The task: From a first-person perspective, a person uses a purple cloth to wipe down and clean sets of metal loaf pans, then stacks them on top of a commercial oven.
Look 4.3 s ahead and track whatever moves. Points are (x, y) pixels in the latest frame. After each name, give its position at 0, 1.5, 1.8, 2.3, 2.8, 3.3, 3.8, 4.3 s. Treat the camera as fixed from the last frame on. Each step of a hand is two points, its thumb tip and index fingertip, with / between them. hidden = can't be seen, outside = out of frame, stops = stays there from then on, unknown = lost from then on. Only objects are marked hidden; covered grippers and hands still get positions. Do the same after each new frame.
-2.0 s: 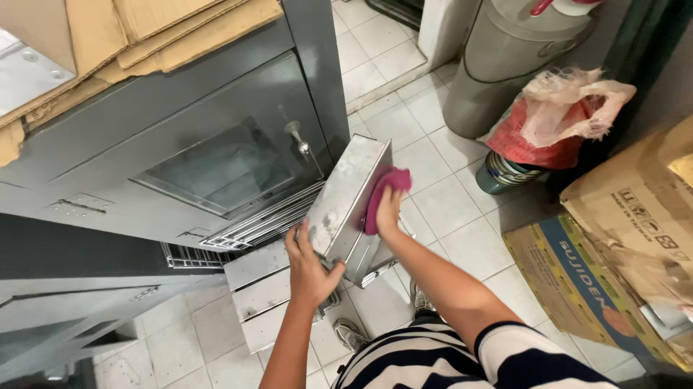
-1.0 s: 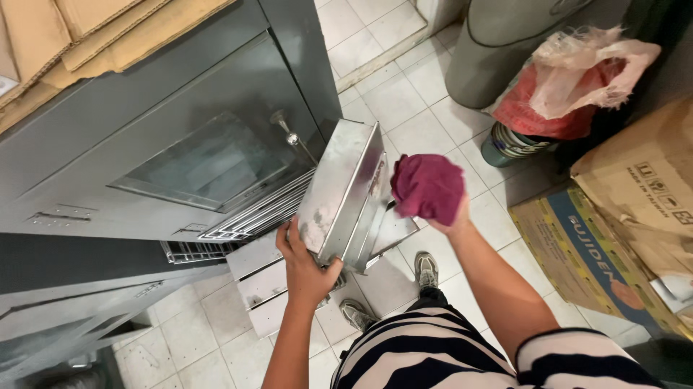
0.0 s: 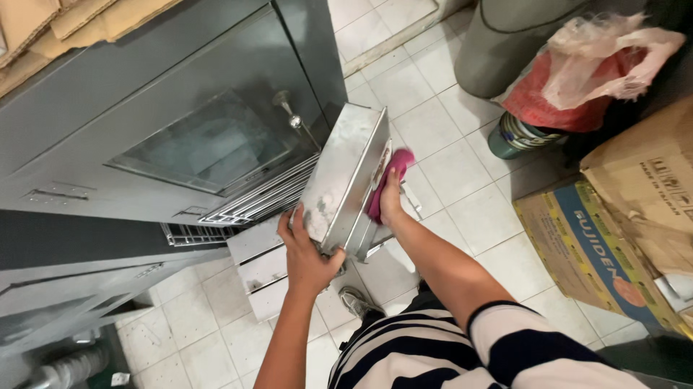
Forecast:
purple cloth: (389, 182) (446, 190) (441, 180) (442, 172) (434, 177) (436, 164) (426, 187) (427, 170)
set of joined metal loaf pans: (349, 182) (361, 203) (367, 196) (362, 189) (357, 175) (357, 174) (362, 172) (361, 166)
left hand: (339, 257)/(302, 212) (297, 244)/(301, 183) (350, 231)/(318, 177) (370, 218)/(362, 162) (363, 210)/(367, 155) (366, 206)/(364, 150) (369, 204)/(365, 147) (371, 199)/(369, 144)
right hand: (395, 164)/(400, 166) (470, 185)/(455, 179) (456, 170)/(440, 170) (459, 162)/(443, 158) (441, 188)/(434, 178) (456, 167)/(439, 163) (425, 191)/(423, 186) (430, 195)/(430, 177)

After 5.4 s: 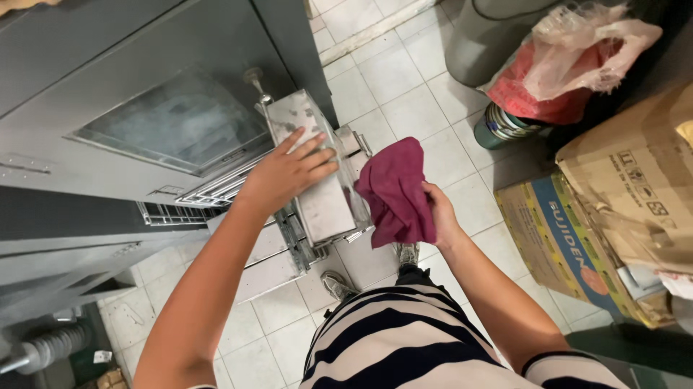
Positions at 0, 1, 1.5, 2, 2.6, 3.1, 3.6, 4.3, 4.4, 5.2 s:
purple cloth: (396, 192) (364, 178) (351, 181) (337, 150) (342, 160) (337, 141) (379, 231) (379, 204) (373, 186) (366, 156)
set of joined metal loaf pans: (316, 171) (312, 167) (313, 168) (313, 170) (309, 167) (316, 170) (330, 166) (327, 151) (330, 148) (334, 150)
left hand: (314, 184)/(333, 173) (316, 178)/(279, 161) (316, 180)/(281, 163) (317, 182)/(282, 164) (315, 181)/(279, 164) (315, 186)/(279, 166) (326, 186)/(290, 163) (316, 159)/(300, 148) (319, 155)/(305, 145) (320, 160)/(313, 143)
right hand: (413, 189)/(403, 183) (375, 170)/(359, 176) (354, 196)/(343, 180) (333, 162)/(331, 144) (341, 168)/(339, 157) (339, 162)/(339, 157) (368, 205)/(360, 209) (363, 173)/(353, 185) (358, 167)/(351, 176) (362, 154)/(363, 158)

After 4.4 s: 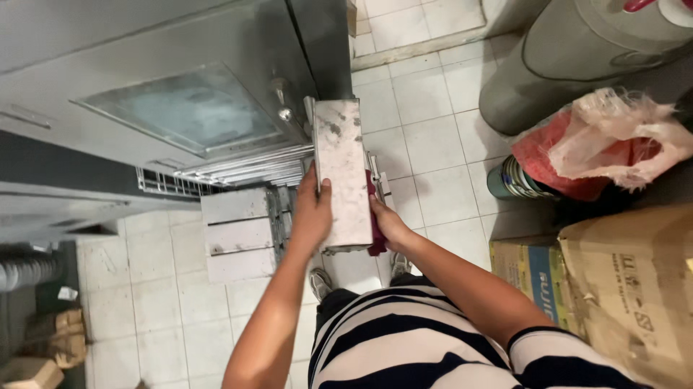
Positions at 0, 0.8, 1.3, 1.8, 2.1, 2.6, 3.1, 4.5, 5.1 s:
purple cloth: (376, 221) (376, 190) (368, 213) (372, 184) (372, 198) (380, 155) (376, 117) (358, 169) (357, 186)
set of joined metal loaf pans: (342, 175) (345, 183) (340, 181) (333, 185) (340, 185) (341, 189) (340, 188) (336, 211) (335, 203)
left hand: (329, 187)/(318, 169) (328, 192)/(327, 170) (320, 189)/(318, 166) (311, 190)/(309, 168) (321, 192)/(318, 171) (322, 198)/(321, 176) (323, 197)/(321, 177) (315, 193)/(322, 178) (311, 187)/(325, 175)
right hand: (365, 199)/(356, 204) (373, 189)/(373, 189) (360, 212)/(364, 213) (360, 179)/(365, 183) (367, 195)/(364, 197) (384, 126)/(372, 129) (400, 103)/(374, 107) (347, 198)/(349, 169) (351, 213)/(349, 181)

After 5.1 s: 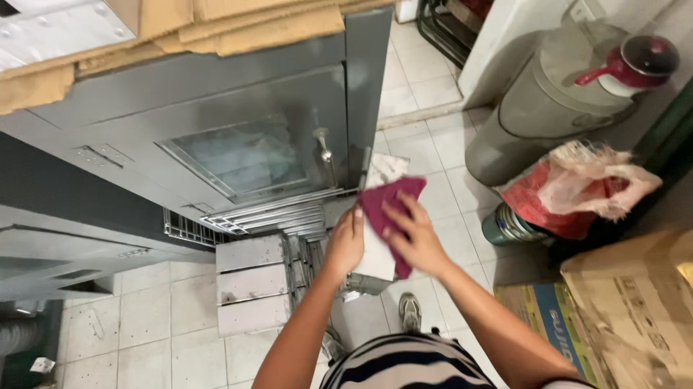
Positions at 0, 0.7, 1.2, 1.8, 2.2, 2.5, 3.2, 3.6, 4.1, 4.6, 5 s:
purple cloth: (392, 214) (392, 208) (405, 234) (395, 229) (396, 231) (402, 217) (397, 216) (390, 241) (388, 206) (380, 261) (401, 192)
set of joined metal loaf pans: (377, 227) (378, 226) (378, 217) (371, 217) (375, 217) (380, 220) (374, 212) (370, 209) (359, 209) (360, 207) (369, 212)
left hand: (359, 211)/(364, 205) (362, 209)/(363, 203) (360, 209)/(359, 203) (354, 211)/(353, 201) (356, 212)/(354, 203) (368, 210)/(362, 202) (359, 208)/(354, 206) (353, 206)/(350, 201) (338, 208)/(333, 206) (345, 204)/(337, 202) (357, 213)/(347, 206)
right hand: (387, 238)/(385, 210) (387, 226)/(389, 198) (397, 234)/(389, 230) (394, 229)/(392, 210) (396, 232)/(390, 218) (402, 207)/(390, 210) (387, 225)/(380, 226) (394, 240)/(385, 235) (380, 215)/(386, 204) (372, 278)/(375, 263) (405, 195)/(404, 189)

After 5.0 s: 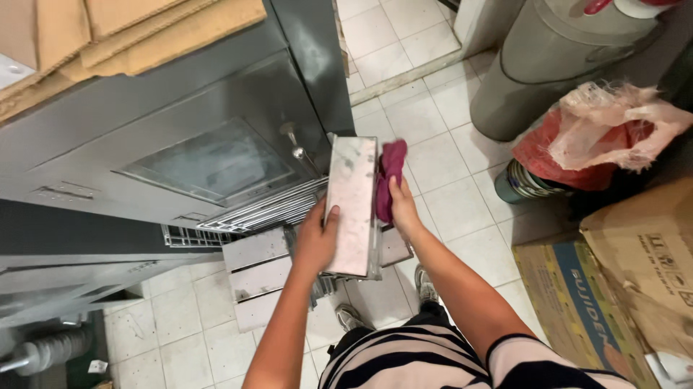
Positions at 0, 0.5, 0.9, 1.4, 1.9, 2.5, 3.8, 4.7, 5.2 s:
purple cloth: (390, 175) (377, 201) (390, 195) (384, 217) (384, 245) (386, 216) (370, 184) (389, 205) (402, 243)
left hand: (337, 211)/(329, 202) (332, 205)/(323, 198) (328, 208)/(319, 201) (341, 213)/(330, 201) (334, 209)/(323, 205) (328, 206)/(319, 206) (323, 210)/(312, 209) (336, 216)/(322, 208) (347, 216)/(333, 203)
right hand: (393, 180)/(394, 171) (368, 214)/(371, 195) (386, 194)/(383, 199) (373, 216)/(378, 220) (376, 249)/(375, 248) (378, 221)/(383, 223) (367, 191)/(368, 184) (402, 194)/(387, 192) (473, 296)/(492, 275)

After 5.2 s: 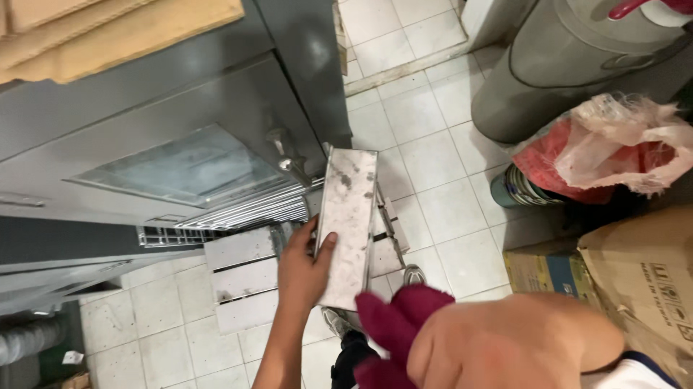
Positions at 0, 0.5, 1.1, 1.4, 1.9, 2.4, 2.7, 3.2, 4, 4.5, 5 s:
purple cloth: (395, 330) (401, 341) (411, 212) (370, 225) (350, 192) (357, 186) (363, 249) (362, 245) (391, 222) (372, 202) (376, 183)
set of joined metal loaf pans: (346, 228) (351, 229) (348, 228) (337, 228) (326, 225) (327, 222) (328, 223) (325, 223) (332, 221) (328, 223) (346, 221)
left hand: (333, 240)/(318, 221) (338, 241)/(322, 224) (336, 238)/(318, 226) (326, 237)/(307, 228) (307, 234)/(289, 225) (306, 230)/(287, 221) (305, 231)/(287, 223) (305, 233)/(288, 225) (303, 231)/(289, 225) (314, 243)/(285, 212) (359, 263)/(321, 201)
right hand: outside/(508, 385) (386, 357)/(413, 355) (453, 186)/(428, 191) (378, 237)/(379, 219) (357, 199)/(357, 171) (361, 183)/(364, 168) (363, 249)/(363, 231) (357, 242)/(366, 224) (396, 223)/(397, 214) (379, 186)/(378, 183) (384, 160)/(369, 164)

